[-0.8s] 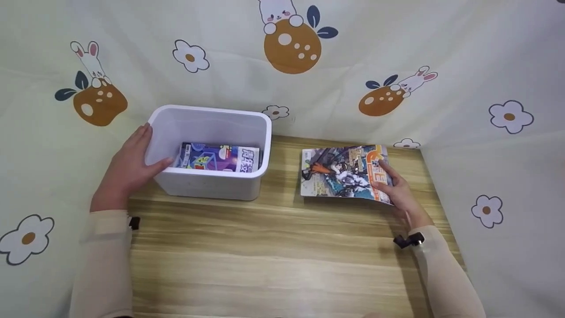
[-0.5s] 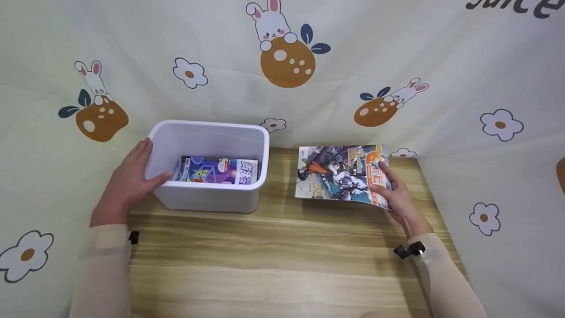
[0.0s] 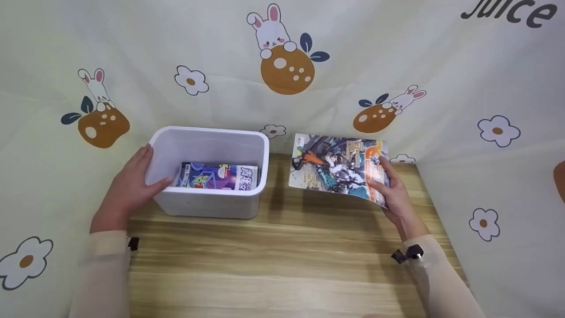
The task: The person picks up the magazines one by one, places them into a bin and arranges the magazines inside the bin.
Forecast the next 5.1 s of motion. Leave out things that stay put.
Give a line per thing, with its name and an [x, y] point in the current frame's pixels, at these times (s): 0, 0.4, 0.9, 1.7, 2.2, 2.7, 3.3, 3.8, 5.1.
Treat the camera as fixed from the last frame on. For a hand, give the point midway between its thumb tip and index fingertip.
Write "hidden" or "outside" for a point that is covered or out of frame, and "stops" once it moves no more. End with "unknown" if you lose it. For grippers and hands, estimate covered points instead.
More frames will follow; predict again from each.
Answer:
anime magazine with orange title: [339, 165] [325, 156] [301, 149] [264, 144] [242, 150] [226, 152] [211, 152] [208, 154] [211, 166]
right hand: [371, 171] [359, 161] [337, 152] [299, 144] [273, 146] [254, 148] [235, 144] [232, 146] [229, 149]

